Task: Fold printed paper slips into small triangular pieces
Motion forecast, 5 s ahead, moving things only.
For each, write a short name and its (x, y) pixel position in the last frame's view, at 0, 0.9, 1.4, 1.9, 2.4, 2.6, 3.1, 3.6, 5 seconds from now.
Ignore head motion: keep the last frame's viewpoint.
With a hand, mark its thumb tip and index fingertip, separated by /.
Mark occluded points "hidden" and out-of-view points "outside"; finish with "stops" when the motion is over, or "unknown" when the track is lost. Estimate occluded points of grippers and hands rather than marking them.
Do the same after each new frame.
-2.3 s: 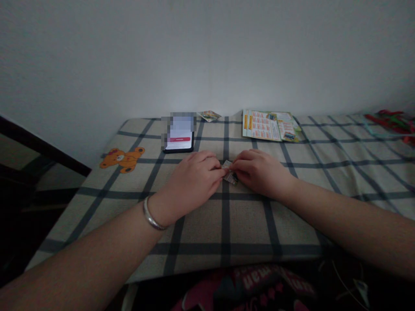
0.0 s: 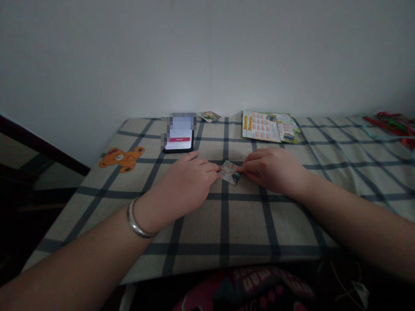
folded printed paper slip: (229, 172) (229, 172) (229, 172) (227, 173) (226, 171) (227, 169) (227, 168) (227, 165) (223, 179)
left hand: (211, 179)/(220, 177) (208, 180)/(220, 179) (215, 177)/(220, 176) (215, 174)/(216, 171) (214, 171)/(225, 156) (215, 171)/(227, 152) (221, 167)/(225, 166) (215, 167)/(217, 169) (213, 170)/(216, 172)
right hand: (246, 171)/(240, 173) (249, 173)/(243, 175) (239, 169)/(240, 168) (235, 172)/(236, 171) (235, 167)/(232, 157) (234, 166)/(234, 163) (232, 171)/(238, 171) (237, 168)/(238, 169) (236, 189)/(229, 187)

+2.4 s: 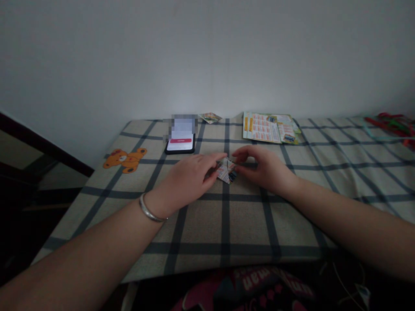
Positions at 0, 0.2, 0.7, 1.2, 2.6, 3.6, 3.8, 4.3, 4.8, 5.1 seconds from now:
folded printed paper slip: (227, 172) (228, 170) (228, 169) (228, 166) (224, 180) (227, 179) (229, 177) (229, 175) (227, 175) (226, 175)
left hand: (215, 172)/(226, 157) (217, 172)/(228, 153) (223, 168)/(226, 167) (217, 168)/(219, 170) (214, 171)/(217, 172) (224, 188)/(222, 184) (223, 186)/(220, 186) (219, 184)/(220, 184) stops
right hand: (236, 168)/(233, 158) (235, 167)/(235, 164) (233, 172)/(239, 172) (238, 169)/(239, 170) (237, 189)/(230, 187) (236, 186)/(233, 184) (237, 186)/(234, 182) (241, 180)/(242, 180) (235, 178)/(237, 178) (232, 174)/(237, 176)

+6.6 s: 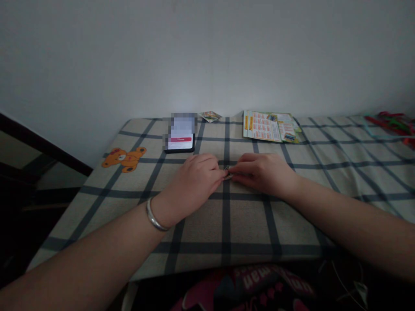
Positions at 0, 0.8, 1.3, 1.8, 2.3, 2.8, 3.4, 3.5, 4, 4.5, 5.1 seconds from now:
left hand: (222, 179)/(223, 179) (222, 179)/(225, 175) (222, 181)/(227, 177) (214, 184)/(223, 179) (221, 187)/(227, 181) (217, 186)/(226, 180) (214, 186)/(227, 180) (215, 187)/(226, 181) (219, 185)/(229, 180) (217, 184)/(230, 179) (214, 182)/(222, 181)
right hand: (235, 178)/(232, 174) (234, 176)/(230, 174) (235, 176)/(231, 175) (234, 176)/(232, 175) (235, 177)/(231, 175) (237, 178)/(232, 179) (240, 177)/(237, 179) (241, 177)/(239, 179) (243, 177)/(237, 178) (250, 176)/(241, 180) (254, 175)/(245, 180)

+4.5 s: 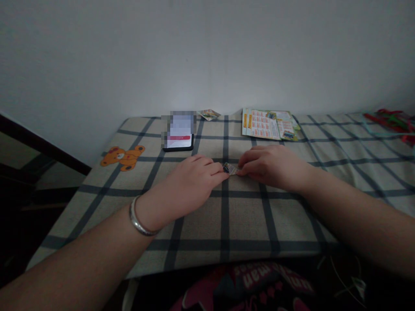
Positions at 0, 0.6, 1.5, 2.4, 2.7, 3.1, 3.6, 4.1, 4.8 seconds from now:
folded printed paper slip: (230, 168) (229, 170) (226, 170) (226, 168) (226, 168) (226, 169) (227, 169) (226, 172) (225, 178)
left hand: (214, 181)/(228, 177) (211, 179)/(220, 179) (213, 175)/(218, 178) (221, 170)/(222, 168) (221, 168)/(222, 166) (221, 164)/(224, 162) (224, 171)/(228, 161) (221, 171)/(226, 167) (220, 177)/(229, 176)
right hand: (248, 173)/(239, 177) (252, 173)/(243, 178) (235, 172)/(231, 169) (235, 169)/(233, 169) (230, 172)/(230, 171) (230, 170)/(230, 169) (229, 169)/(231, 167) (231, 170)/(231, 167) (232, 174)/(230, 174)

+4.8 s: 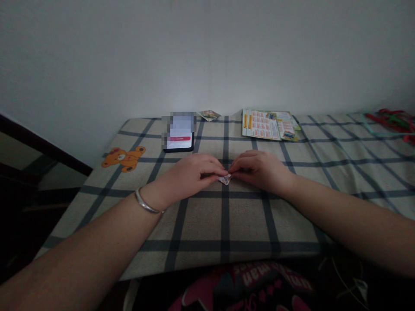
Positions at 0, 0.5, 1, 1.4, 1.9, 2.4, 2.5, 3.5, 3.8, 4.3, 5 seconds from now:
folded printed paper slip: (225, 179) (226, 179) (226, 178) (223, 177) (225, 173) (227, 171) (227, 170) stops
left hand: (220, 177)/(229, 176) (220, 180)/(228, 181) (219, 181)/(225, 183) (219, 173)/(221, 170) (220, 175)/(220, 167) (221, 170)/(219, 167) (222, 170)/(220, 167) (228, 172)/(219, 173) (226, 172)/(218, 173) (224, 171)/(217, 175) (221, 167)/(221, 169)
right hand: (232, 175)/(230, 174) (232, 176)/(230, 175) (227, 182)/(232, 174) (226, 183)/(231, 174) (225, 182)/(226, 168) (227, 177)/(230, 176) (228, 176)/(231, 176) (228, 173)/(235, 176) stops

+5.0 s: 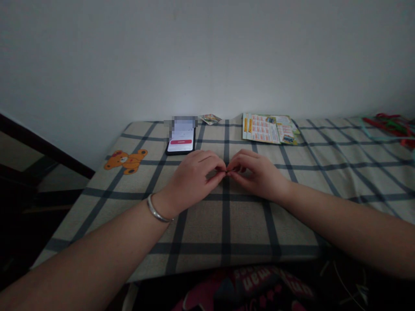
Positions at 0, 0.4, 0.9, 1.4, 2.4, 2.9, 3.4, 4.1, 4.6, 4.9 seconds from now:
left hand: (223, 171)/(223, 173) (223, 171)/(223, 174) (220, 173)/(223, 175) (218, 172)/(221, 174) (214, 167)/(219, 164) (215, 168)/(220, 161) (219, 169)/(220, 163) (222, 173)/(225, 168) stops
right hand: (231, 174)/(229, 173) (232, 175)/(230, 175) (232, 176)/(230, 174) (233, 176)/(230, 174) (238, 171)/(237, 167) (243, 169)/(238, 164) (241, 170)/(230, 167) (230, 173)/(229, 173) (232, 173)/(230, 174) (230, 175)/(227, 174)

